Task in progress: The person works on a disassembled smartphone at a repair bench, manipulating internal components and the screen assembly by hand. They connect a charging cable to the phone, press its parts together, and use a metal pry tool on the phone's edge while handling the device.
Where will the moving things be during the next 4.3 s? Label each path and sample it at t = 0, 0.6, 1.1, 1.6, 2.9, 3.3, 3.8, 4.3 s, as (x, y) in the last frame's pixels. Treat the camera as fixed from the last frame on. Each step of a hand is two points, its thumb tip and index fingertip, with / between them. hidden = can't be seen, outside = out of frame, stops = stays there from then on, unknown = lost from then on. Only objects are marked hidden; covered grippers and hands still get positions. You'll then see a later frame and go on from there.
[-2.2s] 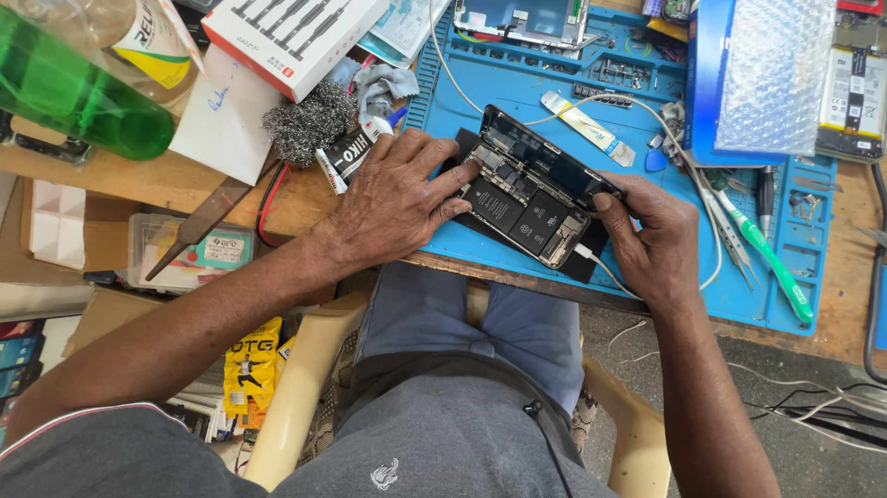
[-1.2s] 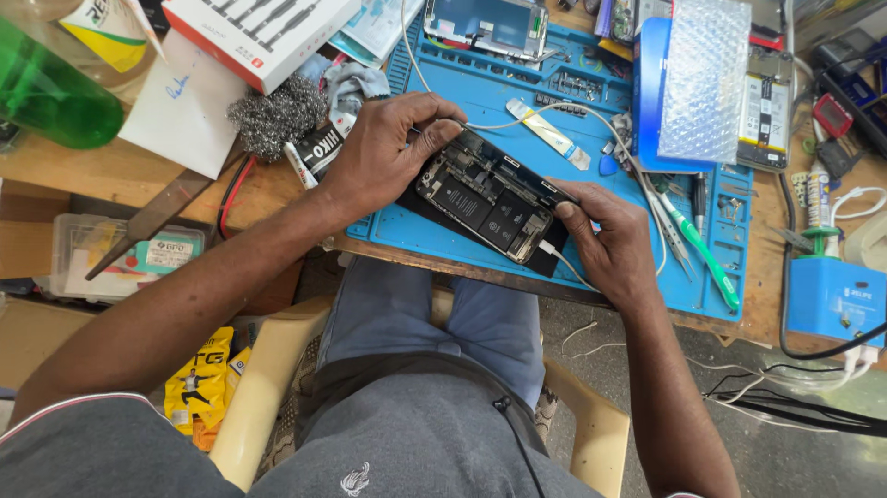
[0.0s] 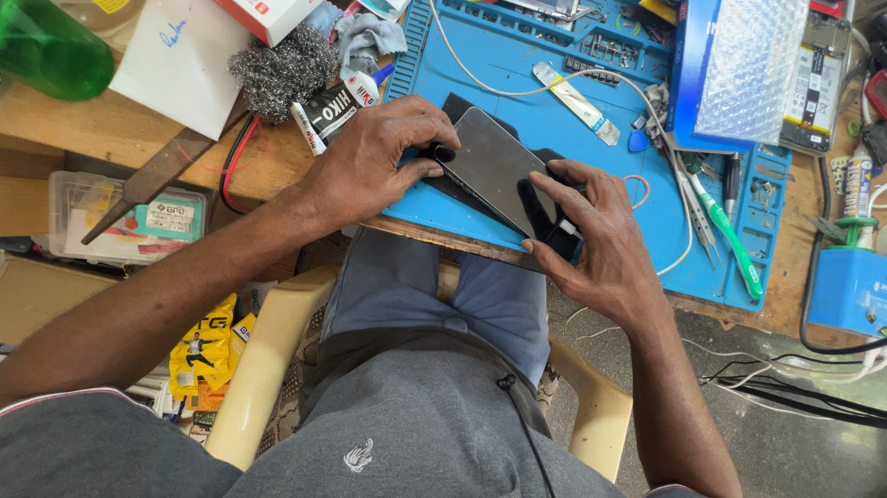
black smartphone: (502, 173) (502, 168) (539, 32) outside outside outside outside outside
white charging cable: (679, 259) (679, 259) (679, 259) (552, 171) (536, 90) (545, 135) (537, 162) (531, 176)
left hand: (440, 171)/(454, 142) (437, 173)/(477, 147) outside outside outside outside outside outside
right hand: (527, 249)/(531, 173) (519, 230)/(546, 153) (515, 131)/(590, 55) (597, 94)/(598, 69) (526, 92)/(505, 115) (538, 102)/(509, 124) (546, 101)/(517, 118) outside

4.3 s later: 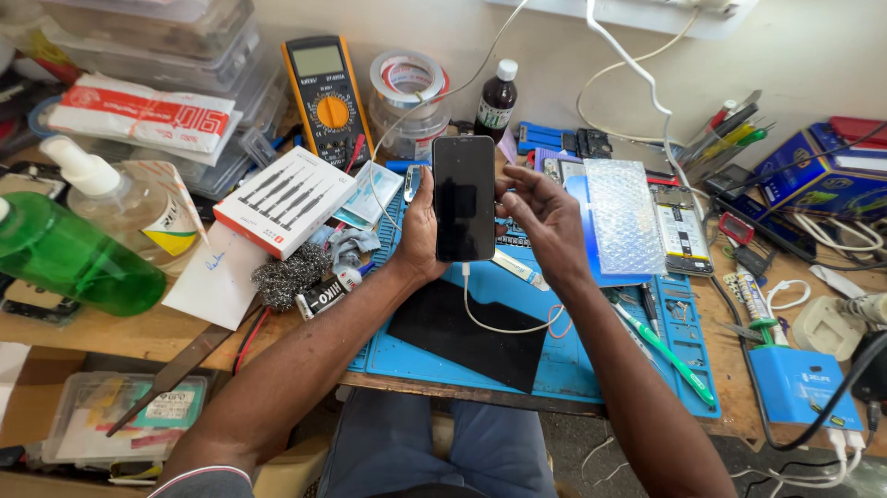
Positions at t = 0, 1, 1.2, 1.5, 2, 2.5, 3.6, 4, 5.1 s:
black smartphone: (464, 198) (470, 216) (471, 218) (471, 217) (470, 218) (471, 219) (471, 218) (472, 219) (495, 244)
left hand: (422, 162)/(491, 170) (434, 185)/(497, 195) (433, 185)/(495, 195) (433, 185)/(495, 196) (431, 184)/(495, 199) (430, 185)/(492, 196) (428, 185)/(495, 193) (430, 186)/(494, 196) (461, 210)/(521, 232)
right hand: (506, 195)/(507, 167) (495, 230)/(501, 190) (496, 231)/(502, 191) (497, 231)/(502, 191) (495, 231)/(500, 189) (497, 231)/(500, 190) (497, 232)/(501, 191) (497, 232)/(501, 191) (519, 214)/(521, 180)

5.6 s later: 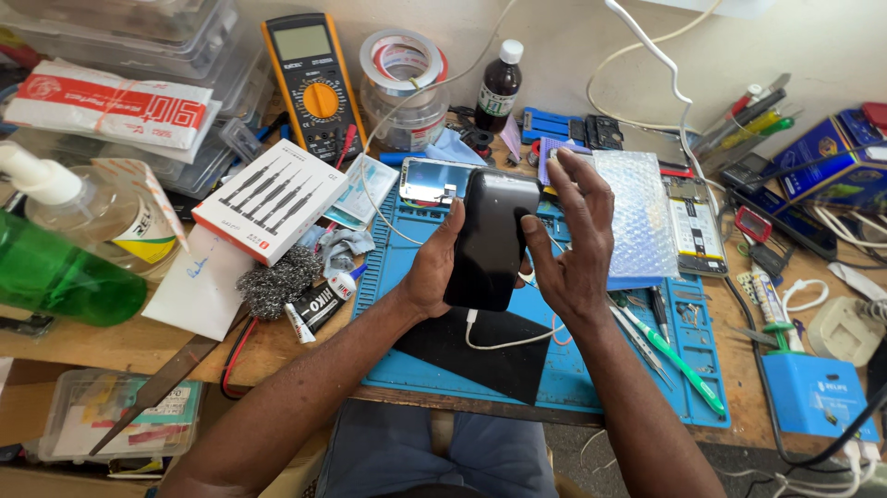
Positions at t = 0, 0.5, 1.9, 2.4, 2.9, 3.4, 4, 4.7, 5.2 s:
black smartphone: (491, 241) (440, 194) (450, 194) (451, 191) (447, 193) (442, 196) (442, 199) (420, 188) (372, 171)
white charging cable: (486, 347) (486, 347) (486, 347) (486, 347) (486, 347) (486, 347) (486, 347) (480, 309) (472, 290)
left hand: (451, 199)/(522, 216) (392, 183)/(458, 167) (401, 185)/(469, 170) (403, 181)/(472, 173) (398, 184)/(468, 164) (399, 185)/(457, 155) (387, 184)/(450, 147) (356, 171)/(425, 143) (305, 167)/(365, 126)
right hand: (524, 218)/(549, 164) (450, 265)/(477, 201) (501, 236)/(486, 202) (503, 236)/(491, 199) (498, 237)/(490, 199) (483, 246)/(480, 202) (446, 268)/(467, 209) (471, 253)/(467, 264) (460, 254)/(446, 246)

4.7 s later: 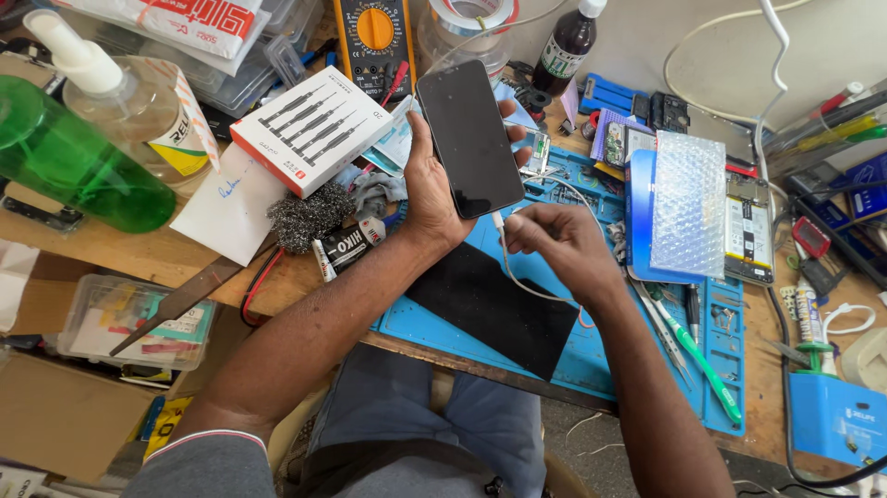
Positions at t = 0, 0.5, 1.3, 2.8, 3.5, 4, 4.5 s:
black smartphone: (470, 140) (422, 114) (452, 147) (418, 125) (463, 213) (468, 219) (433, 207)
white charging cable: (513, 277) (508, 256) (498, 234) (523, 287) stops
green and white toothbrush: (700, 361) (700, 361) (700, 361) (690, 334) (555, 312) (514, 271) (727, 306)
left hand: (406, 110)/(485, 91) (352, 97)/(423, 62) (387, 123)/(456, 99) (349, 94)/(433, 90) (381, 197)/(465, 179) (386, 209)/(477, 191) (356, 195)/(436, 173)
right hand: (511, 218)/(502, 230) (501, 217)/(485, 207) (486, 226)/(486, 222) (708, 341)/(711, 327) (556, 345)/(569, 303) (516, 311)/(526, 270) (718, 320)/(739, 284)

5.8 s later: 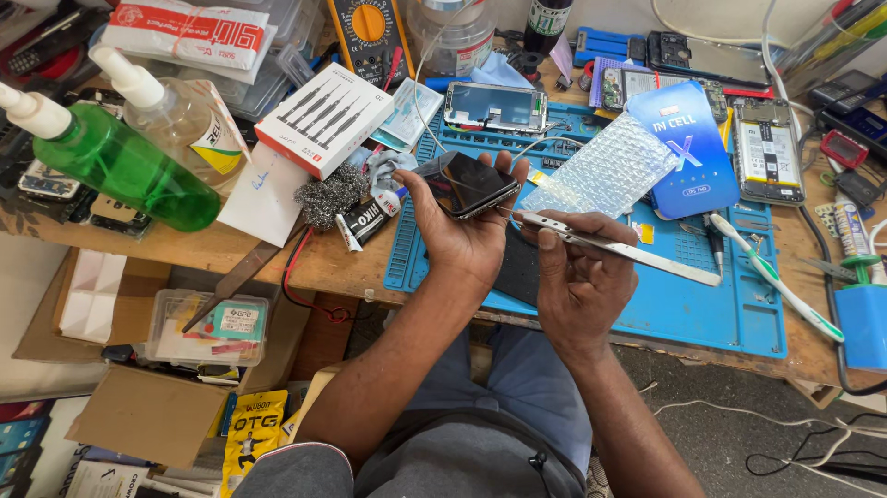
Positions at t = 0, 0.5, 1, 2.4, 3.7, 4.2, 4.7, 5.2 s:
metal tweezers: (617, 248) (542, 310) (573, 271) (588, 267) (600, 255) (595, 266) (589, 278) (578, 289)
left hand: (393, 177)/(465, 157) (378, 182)/(452, 156) (383, 176)/(458, 147) (386, 183)/(460, 158) (391, 177)/(465, 158) (395, 179)/(473, 163) (396, 186)/(471, 167) (397, 184)/(480, 168)
right hand: (548, 235)/(578, 220) (525, 285)/(512, 276) (550, 270)/(537, 252) (521, 244)/(520, 232) (542, 245)/(538, 230) (537, 250)/(535, 234) (531, 252)/(529, 236) (520, 253)/(524, 238)

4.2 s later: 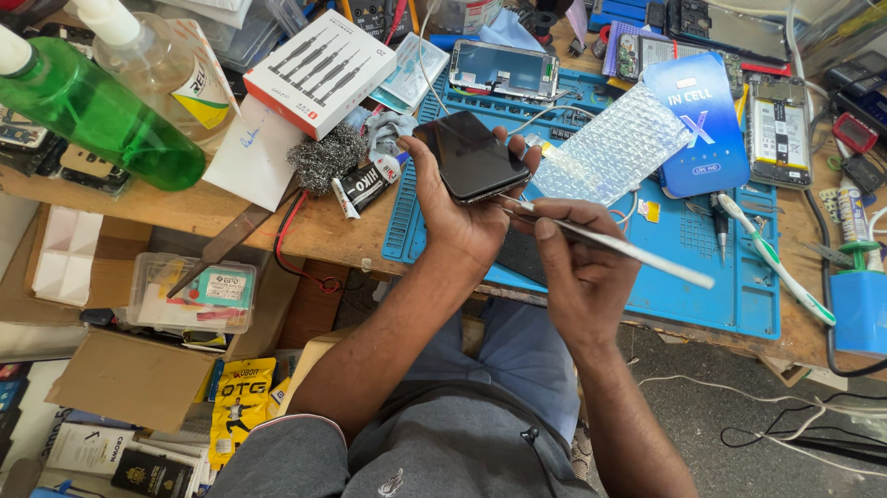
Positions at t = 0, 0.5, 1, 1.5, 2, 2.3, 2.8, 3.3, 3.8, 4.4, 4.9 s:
black smartphone: (470, 156) (473, 162) (475, 162) (474, 156) (473, 156) (471, 156) (465, 154) (594, 296) (449, 165) (463, 158) (466, 161)
green and white toothbrush: (773, 259) (773, 259) (773, 259) (773, 259) (773, 259) (773, 259) (773, 259) (773, 259) (765, 221) (520, 198) (519, 202)
metal tweezers: (607, 242) (600, 254) (589, 265) (626, 229) (612, 208) (627, 217) (612, 249) (635, 245) (651, 243) stops
left hand: (397, 143)/(481, 129) (398, 150)/(478, 134) (399, 148)/(487, 135) (397, 144)/(479, 127) (399, 142)/(476, 127) (399, 144)/(473, 129) (395, 146)/(465, 127) (406, 282)/(572, 284) (373, 144)/(443, 119) (376, 156)/(468, 131) (384, 157)/(466, 134)
right hand: (547, 223)/(545, 206) (540, 225)/(539, 208) (530, 226)/(536, 210) (556, 215)/(554, 198) (568, 200)/(555, 190) (571, 206)/(563, 196) (542, 224)/(543, 207) (665, 235)/(670, 249) (761, 235)/(778, 221) (526, 218)/(524, 173) (528, 216)/(522, 178)

